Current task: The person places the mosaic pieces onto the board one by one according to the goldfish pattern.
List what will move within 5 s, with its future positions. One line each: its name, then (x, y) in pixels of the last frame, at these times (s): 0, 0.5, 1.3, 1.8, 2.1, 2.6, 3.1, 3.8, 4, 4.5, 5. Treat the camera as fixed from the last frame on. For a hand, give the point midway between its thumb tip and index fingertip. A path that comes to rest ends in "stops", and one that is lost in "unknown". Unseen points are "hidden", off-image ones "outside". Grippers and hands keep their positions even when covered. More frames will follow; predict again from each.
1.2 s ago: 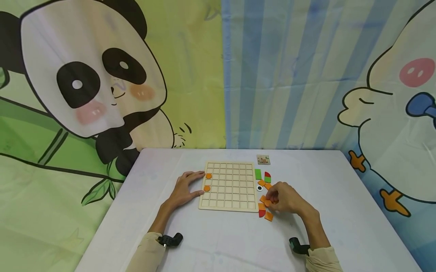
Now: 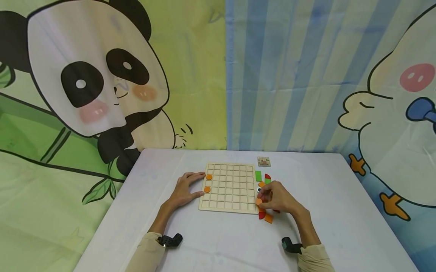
orange hexagon tile: (259, 202) (255, 201) (247, 200) (241, 198) (238, 198) (234, 196) (230, 197) (224, 197) (223, 197) (219, 196) (215, 197)
right hand: (258, 204) (254, 204) (246, 202) (239, 201) (237, 200) (232, 199) (228, 199) (223, 199) (221, 199) (217, 198) (214, 198)

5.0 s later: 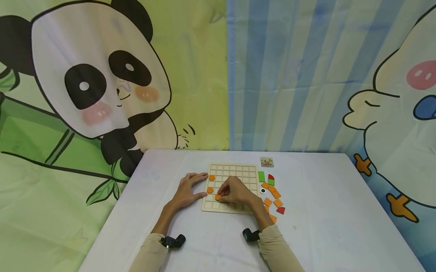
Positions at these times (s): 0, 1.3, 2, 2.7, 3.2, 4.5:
right hand: (217, 198) (218, 199) (232, 197) (247, 196) (256, 196) (267, 195)

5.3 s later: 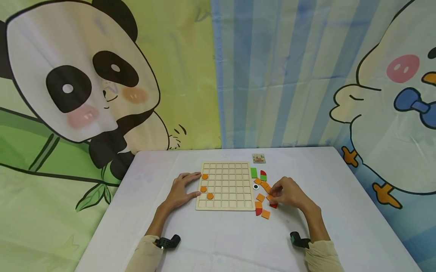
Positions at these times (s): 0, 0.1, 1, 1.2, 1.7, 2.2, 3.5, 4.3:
red quarter-circle tile: (274, 205) (274, 205) (274, 205) (273, 205) (272, 203) (267, 201) (242, 197) (230, 198)
right hand: (268, 199) (270, 202) (274, 207) (274, 208) (272, 206) (266, 204) (242, 200) (230, 200)

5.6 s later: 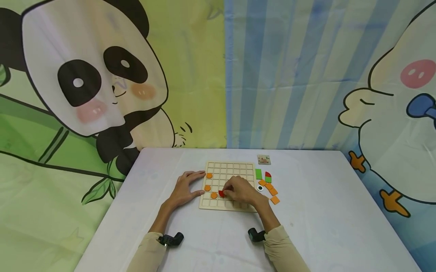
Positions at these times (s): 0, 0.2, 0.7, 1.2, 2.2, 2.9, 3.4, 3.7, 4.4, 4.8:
right hand: (221, 194) (221, 194) (221, 193) (222, 193) (219, 197) (219, 196) (220, 196) (226, 196) (245, 189) (255, 188)

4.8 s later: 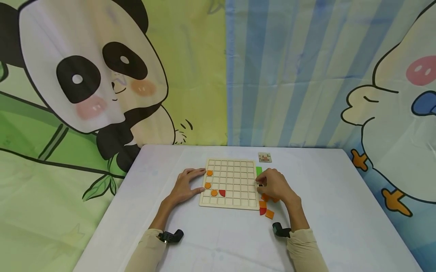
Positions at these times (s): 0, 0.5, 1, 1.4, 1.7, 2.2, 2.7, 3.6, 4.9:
white eye tile with black dot: (260, 186) (260, 186) (261, 186) (261, 186) (261, 187) (260, 186) (256, 186) (250, 186) (238, 186)
right hand: (255, 186) (259, 187) (259, 187) (260, 188) (260, 189) (258, 188) (254, 188) (248, 189) (235, 188)

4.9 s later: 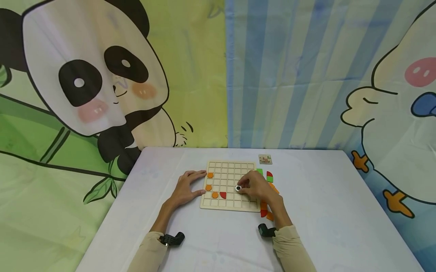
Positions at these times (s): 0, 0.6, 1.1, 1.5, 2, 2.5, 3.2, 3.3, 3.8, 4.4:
white eye tile with black dot: (238, 188) (234, 188) (231, 186) (228, 187) (225, 187) stops
right hand: (236, 190) (232, 190) (229, 188) (226, 189) (222, 189) (222, 188) (221, 189) (222, 189) (227, 187) (235, 188)

